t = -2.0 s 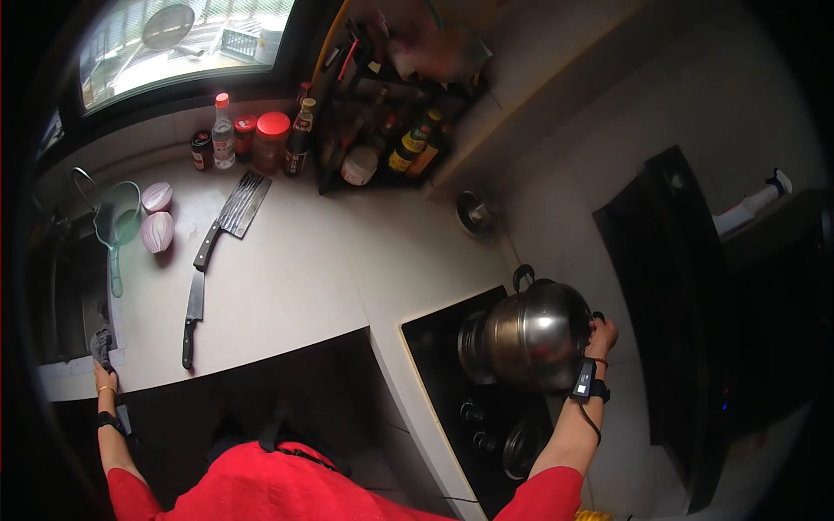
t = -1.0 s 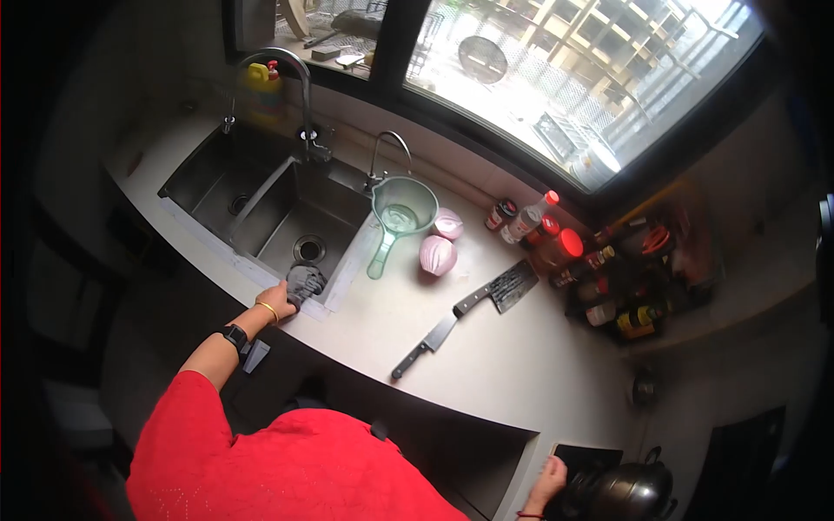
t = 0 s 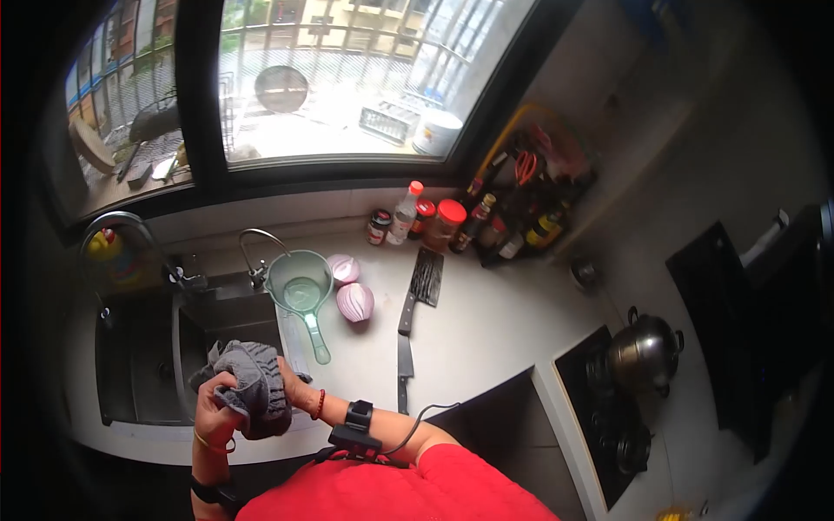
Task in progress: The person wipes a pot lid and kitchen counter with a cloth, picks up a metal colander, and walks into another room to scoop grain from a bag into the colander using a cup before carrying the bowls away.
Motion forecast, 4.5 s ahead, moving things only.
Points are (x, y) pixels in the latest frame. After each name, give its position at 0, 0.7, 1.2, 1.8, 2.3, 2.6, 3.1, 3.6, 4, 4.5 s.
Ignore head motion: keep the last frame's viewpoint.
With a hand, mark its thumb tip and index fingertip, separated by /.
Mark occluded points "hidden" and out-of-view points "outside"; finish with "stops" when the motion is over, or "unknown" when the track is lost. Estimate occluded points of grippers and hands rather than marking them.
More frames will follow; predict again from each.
gray cloth: (252, 384) (472, 320) (619, 284) (577, 299) (575, 299) (564, 286) (558, 269) (549, 286) (545, 308) (549, 301)
small black-handled knife: (404, 371) (404, 371) (404, 371) (404, 371) (404, 371) (404, 371) (404, 371) (404, 371) (392, 350) (389, 309)
left hand: (243, 402)/(242, 394) (453, 369)/(447, 332) (439, 365)/(441, 364) (424, 358)/(425, 358) (432, 356)/(433, 357) (419, 368)/(419, 369) (415, 363)/(410, 354) (412, 377)/(393, 365) (401, 364)/(393, 354) (391, 329)/(388, 314)
right hand: (252, 373)/(242, 357) (474, 325)/(478, 305) (610, 286)/(629, 285) (572, 306)/(583, 305) (573, 298)/(586, 302) (557, 290)/(568, 289) (559, 275)/(563, 268) (554, 295)/(560, 283) (542, 320)/(553, 314) (551, 306)/(557, 299)

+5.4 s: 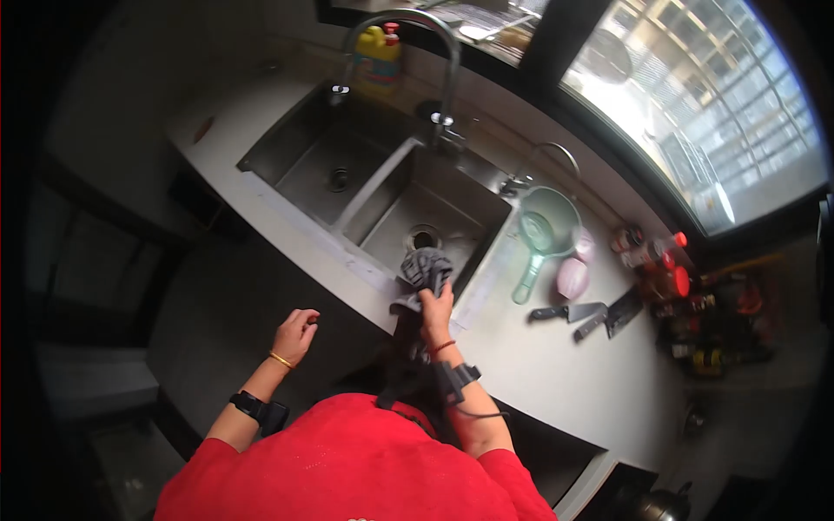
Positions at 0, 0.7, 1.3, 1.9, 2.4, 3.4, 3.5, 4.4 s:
gray cloth: (424, 274) (431, 327) (416, 231) (522, 340) (525, 348) (532, 365) stops
left hand: (313, 327)/(316, 315) (307, 345)/(308, 341) (311, 378)/(312, 374) (331, 351)/(326, 352) (277, 421)/(280, 424) (348, 472)/(353, 468) (342, 467)/(347, 463) outside
right hand: (423, 291)/(442, 276) (424, 359)/(409, 342) (426, 252)/(418, 225) (526, 368)/(535, 348) (360, 344)/(351, 333) (181, 384)/(181, 388) (174, 413)/(175, 412) outside

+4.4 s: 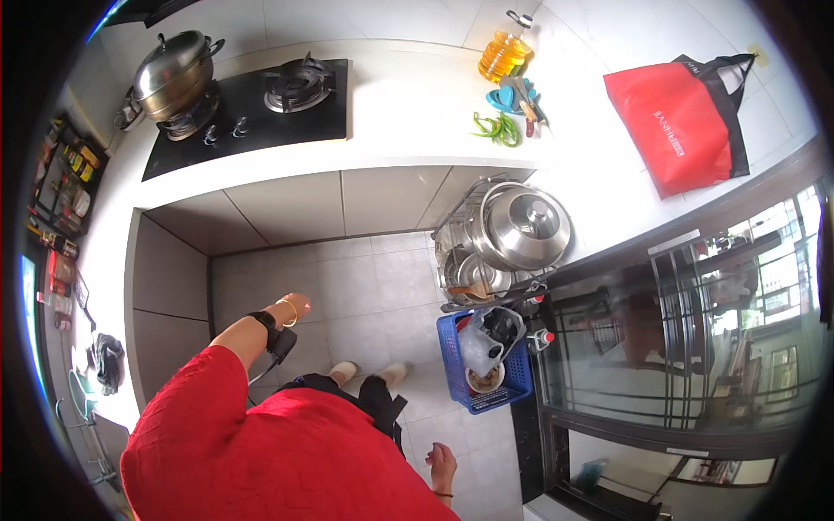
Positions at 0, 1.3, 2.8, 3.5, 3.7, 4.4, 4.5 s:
steel colander bowl: hidden (455, 244) (387, 242) (467, 330) (463, 398) (539, 474) (564, 483)
left hand: (307, 308)/(304, 308) (463, 229)/(454, 229) (357, 232)/(356, 232) (446, 305)/(445, 304) (453, 370)/(452, 369) (542, 458)/(541, 456) (565, 469)/(564, 466)
right hand: (436, 448)/(432, 445) (462, 288)/(458, 294) (467, 365)/(462, 366) (484, 438)/(481, 433) (467, 488)/(465, 483) outside outside

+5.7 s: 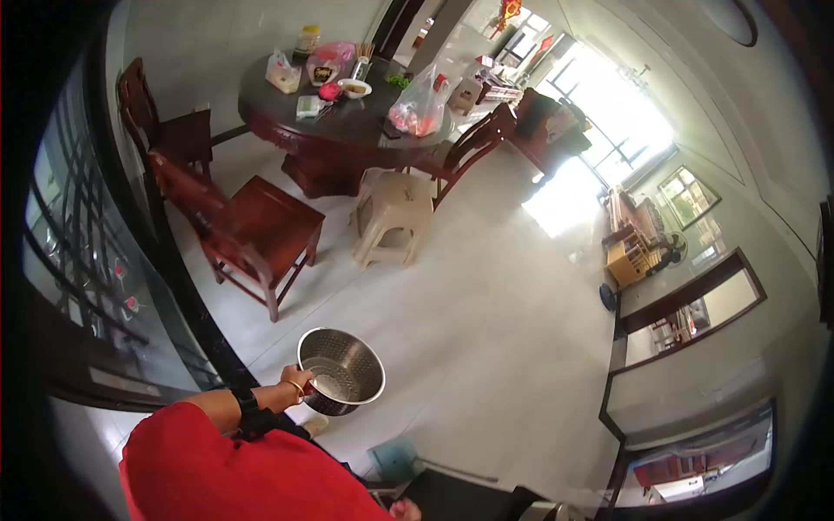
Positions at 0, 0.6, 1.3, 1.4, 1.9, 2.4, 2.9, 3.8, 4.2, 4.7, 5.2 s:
steel colander bowl: (340, 371) (462, 293) (525, 228) (526, 231) (529, 246) (551, 252) (550, 250) (556, 242) (542, 234) (517, 183) (481, 136)
left hand: (311, 374)/(311, 374) (443, 292)/(441, 290) (511, 223)/(509, 221) (514, 221)/(513, 219) (526, 230)/(525, 228) (549, 236)/(548, 234) (547, 236)/(546, 234) (552, 237)/(549, 236) (547, 243)/(543, 243) (518, 192)/(517, 193) unknown
right hand: (404, 493)/(400, 494) (501, 404)/(497, 405) (545, 372)/(542, 370) (536, 378)/(533, 379) (574, 322)/(572, 322) (556, 340)/(553, 341) (563, 326)/(559, 326) (633, 258)/(630, 256) (573, 254)/(572, 257) (554, 181)/(553, 181) unknown

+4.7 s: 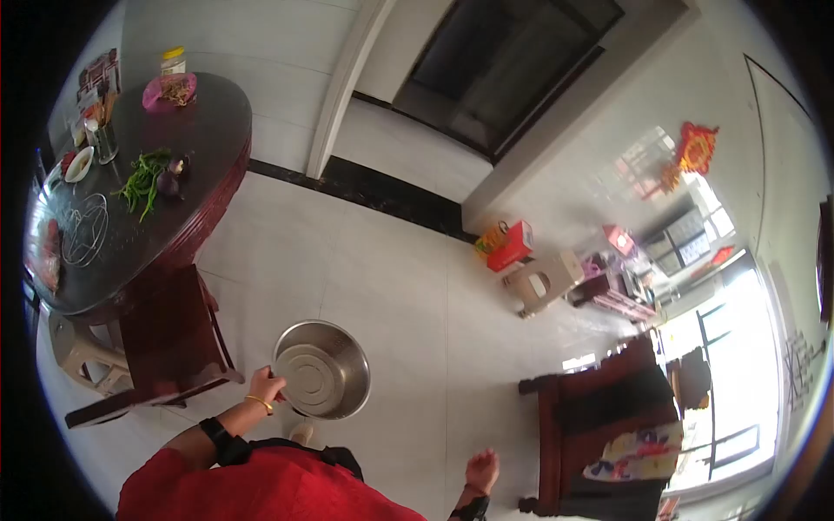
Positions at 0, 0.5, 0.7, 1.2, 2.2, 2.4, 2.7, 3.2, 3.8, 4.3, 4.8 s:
steel colander bowl: (321, 370) (370, 228) (386, 189) (425, 123) (420, 72) (426, 70) (431, 65) (437, 58) (432, 51) (421, 47) (418, 46)

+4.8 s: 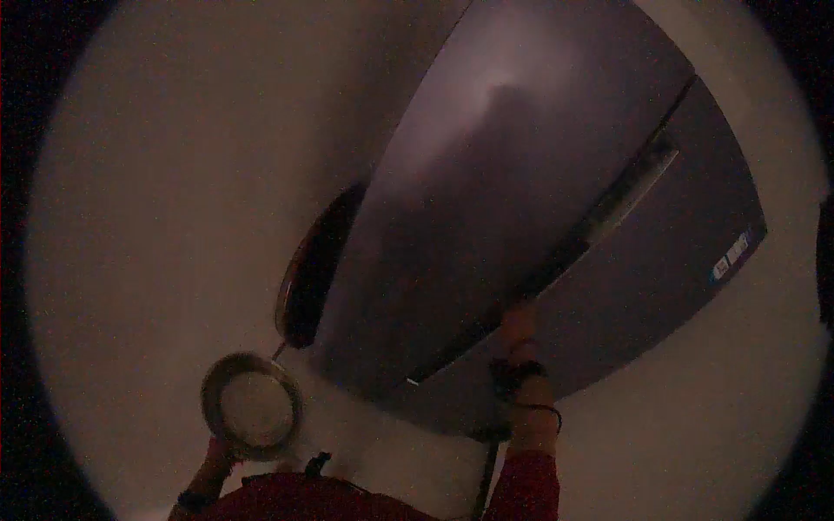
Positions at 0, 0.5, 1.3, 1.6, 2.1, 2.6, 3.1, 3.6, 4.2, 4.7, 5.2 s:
steel colander bowl: (252, 405) (226, 411) (242, 402) (244, 379) (239, 360) (242, 368) (235, 377) (233, 433) outside hidden hidden
refrigerator door with sticker: (619, 280) (623, 295) (610, 495) (597, 475) (598, 463) (599, 465) (597, 462) (597, 479) outside hidden hidden
left hand: (229, 433)/(229, 433) (211, 441)/(215, 446) (203, 414)/(205, 419) (209, 382)/(210, 387) (205, 366)/(206, 371) (207, 370)/(209, 375) (199, 384)/(199, 394) (201, 447)/(206, 454) outside unknown
right hand: (502, 309)/(506, 298) (483, 325)/(486, 314) outside outside outside outside outside outside outside outside unknown

